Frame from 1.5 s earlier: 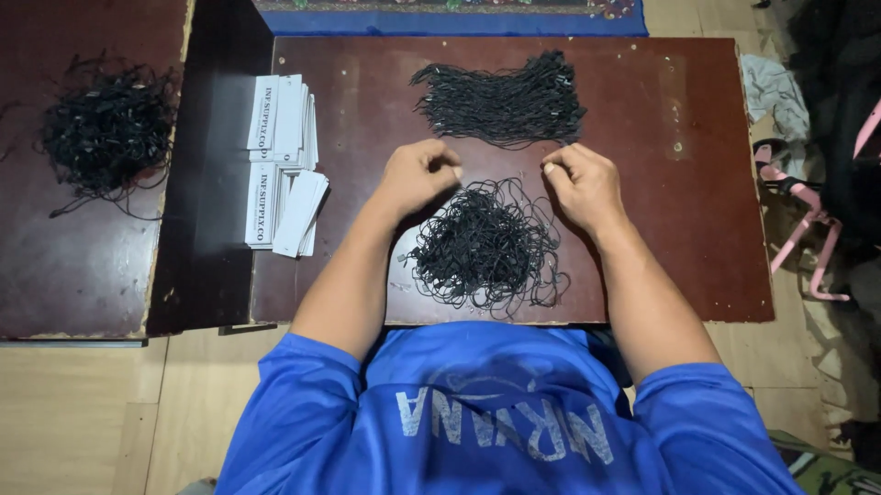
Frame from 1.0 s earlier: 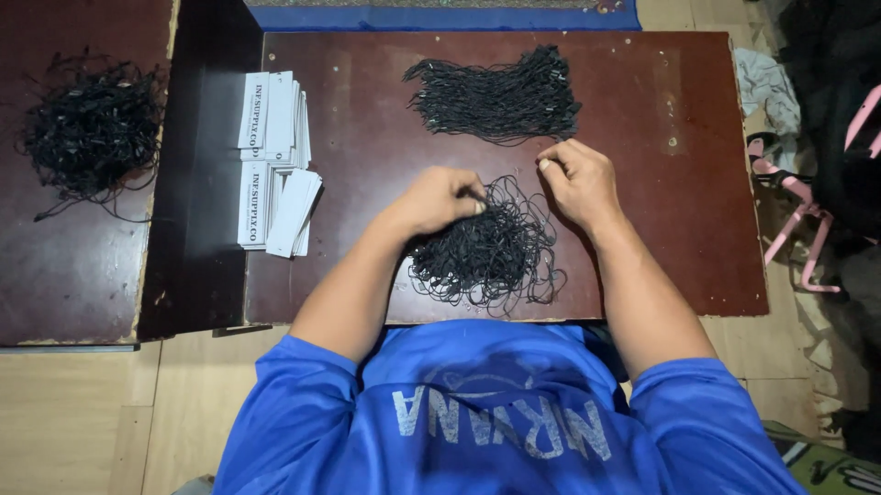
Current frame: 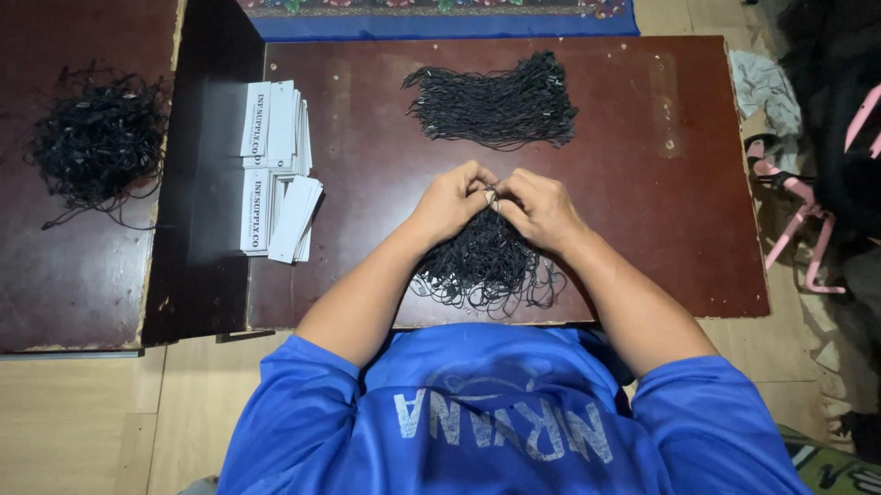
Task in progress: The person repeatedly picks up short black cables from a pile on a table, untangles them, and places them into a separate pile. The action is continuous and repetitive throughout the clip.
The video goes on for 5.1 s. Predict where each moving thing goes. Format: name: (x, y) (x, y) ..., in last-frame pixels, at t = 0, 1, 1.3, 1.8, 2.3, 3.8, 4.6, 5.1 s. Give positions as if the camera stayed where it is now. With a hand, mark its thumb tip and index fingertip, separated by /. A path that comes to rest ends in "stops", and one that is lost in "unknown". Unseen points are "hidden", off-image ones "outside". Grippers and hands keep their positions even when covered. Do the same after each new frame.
left hand: (488, 198)/(495, 184) (486, 191)/(488, 177) (490, 199)/(492, 181) (495, 203)/(495, 190) (494, 196)/(490, 196) (493, 196)/(494, 195) (492, 195)/(493, 195) (486, 176)/(495, 179)
right hand: (495, 202)/(496, 194) (499, 199)/(497, 196) (495, 201)/(489, 192) (499, 198)/(499, 198) (498, 196)/(498, 194) (504, 192)/(496, 187) (502, 191)/(494, 185) (516, 179)/(512, 183)

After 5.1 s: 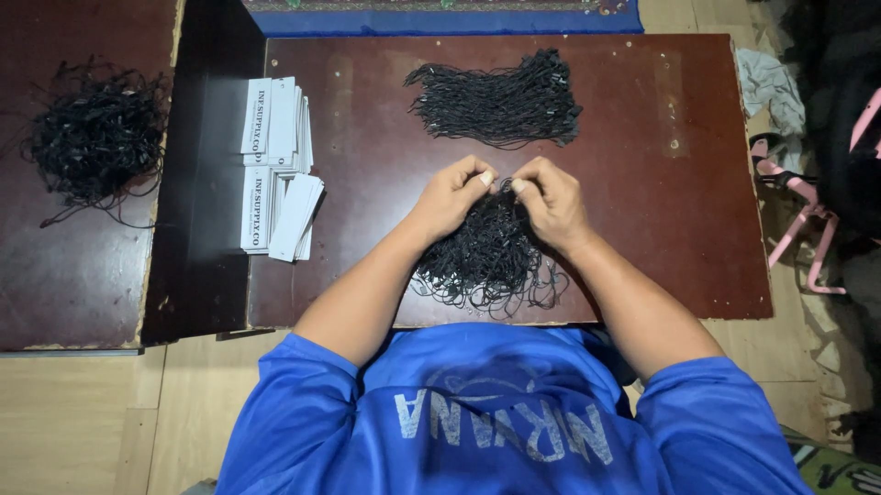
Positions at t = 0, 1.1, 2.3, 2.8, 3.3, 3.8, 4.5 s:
left hand: (488, 174)/(497, 178) (502, 199)/(503, 196) (487, 188)/(498, 165) (495, 203)/(493, 197) (493, 184)/(498, 181) (499, 202)/(496, 195) (497, 192)/(506, 189)
right hand: (519, 178)/(515, 182) (513, 182)/(511, 183) (503, 189)/(499, 188) (510, 184)/(497, 180) (505, 191)/(501, 188) stops

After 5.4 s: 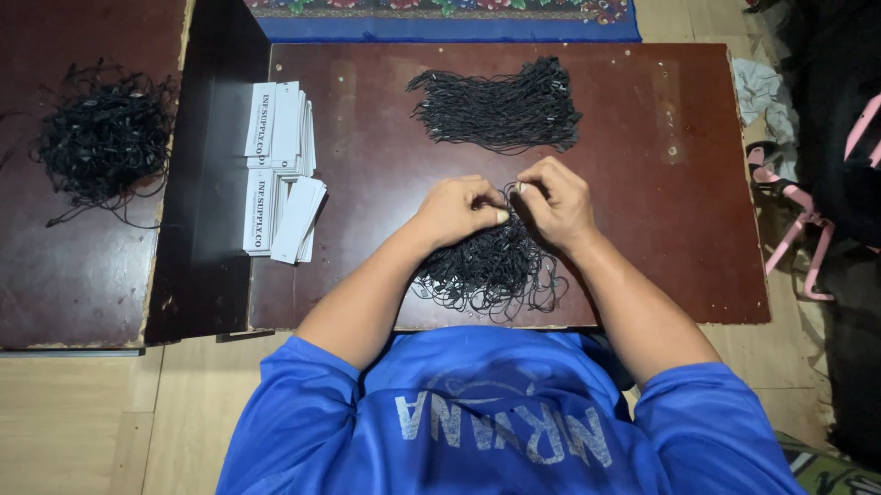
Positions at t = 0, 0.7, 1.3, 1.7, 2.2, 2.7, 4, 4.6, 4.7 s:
left hand: (502, 216)/(501, 204) (494, 198)/(492, 197) (494, 198)/(499, 195) (493, 196)/(494, 193) (496, 209)/(487, 196) (491, 190)/(490, 191) (503, 199)/(495, 151) (480, 172)/(487, 166) (478, 167)/(481, 152)

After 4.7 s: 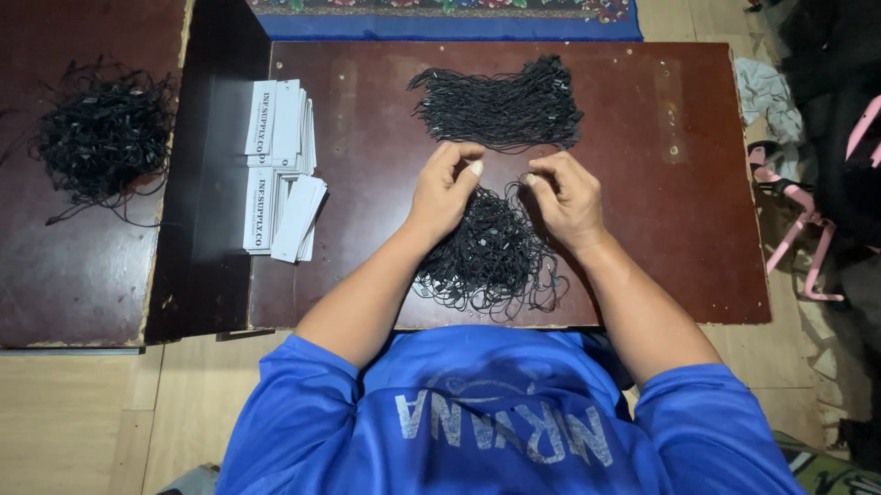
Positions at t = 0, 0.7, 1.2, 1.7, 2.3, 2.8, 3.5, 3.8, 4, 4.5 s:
short black cable: (512, 184) (506, 187) (508, 183) (507, 177) (506, 168) (512, 162) (505, 157) (509, 166) (503, 166) (501, 160)
left hand: (479, 166)/(482, 151) (504, 210)/(502, 199) (495, 189)/(499, 194) (491, 181)/(493, 185) (481, 170)/(484, 175) (480, 169)/(478, 173) (462, 154)/(460, 164) (474, 172)/(464, 175) (448, 152)/(440, 158) (444, 162)/(433, 160)
right hand: (532, 173)/(530, 165) (506, 192)/(506, 198) (520, 181)/(520, 180) (526, 175)/(521, 171) (536, 169)/(531, 164) (553, 159)/(551, 154) (558, 159)/(555, 153) (561, 157)/(559, 150) (565, 155)/(564, 149) (562, 163)/(560, 156)

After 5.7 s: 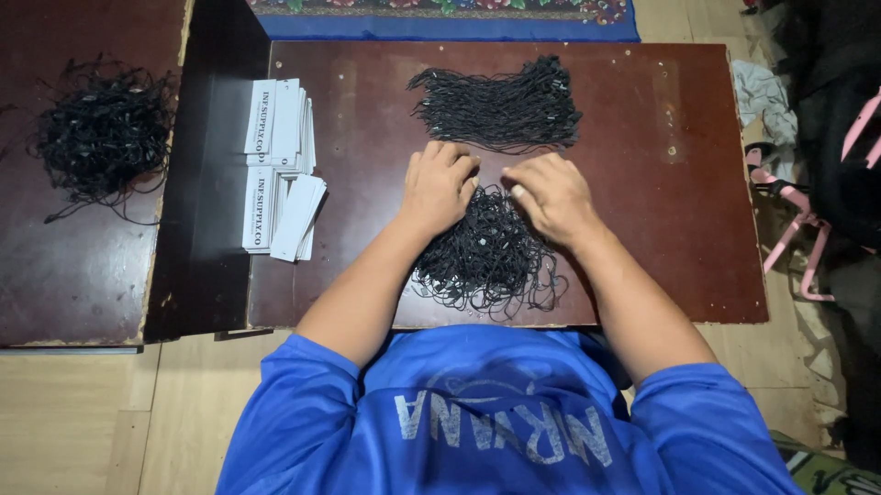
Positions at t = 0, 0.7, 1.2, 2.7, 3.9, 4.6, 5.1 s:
left hand: (474, 181)/(477, 166) (496, 212)/(482, 201) (488, 201)/(489, 196) (493, 197)/(495, 187) (484, 193)/(500, 170) (498, 200)/(511, 154) (500, 214)/(505, 200)
right hand: (516, 188)/(506, 173) (521, 183)/(519, 183) (525, 180)/(521, 181) (503, 209)/(517, 209) (491, 206)/(495, 199) (495, 208)/(502, 207) (508, 195)/(508, 195)

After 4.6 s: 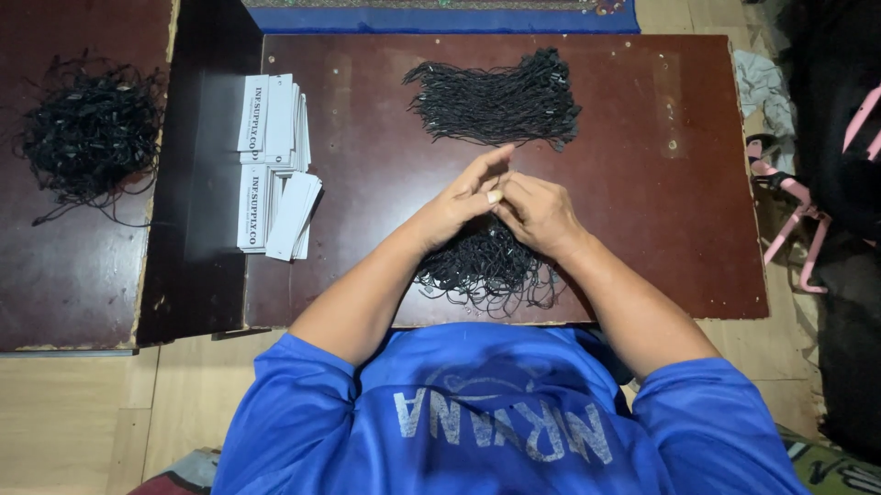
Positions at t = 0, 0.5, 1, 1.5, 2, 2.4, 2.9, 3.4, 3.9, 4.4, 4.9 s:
short black cable: (497, 197) (503, 193) (505, 187) (510, 187) (502, 173) (502, 179) (497, 172) (499, 169) (503, 178) stops
left hand: (497, 196)/(509, 149) (499, 210)/(503, 195) (489, 195)/(487, 196) (503, 205)/(497, 202) (489, 182)/(493, 184) (486, 192)/(481, 188) (475, 179)/(468, 178) (477, 178)/(478, 178) (490, 197)/(479, 195) (486, 190)/(489, 191) (488, 196)/(488, 192)
right hand: (493, 204)/(501, 202) (506, 191)/(506, 191) (524, 174)/(518, 172) (524, 172)/(520, 171) (520, 174)/(516, 170) (521, 176)/(518, 172) (519, 180)/(523, 178) (524, 174)/(515, 161) (523, 173)/(518, 168) stops

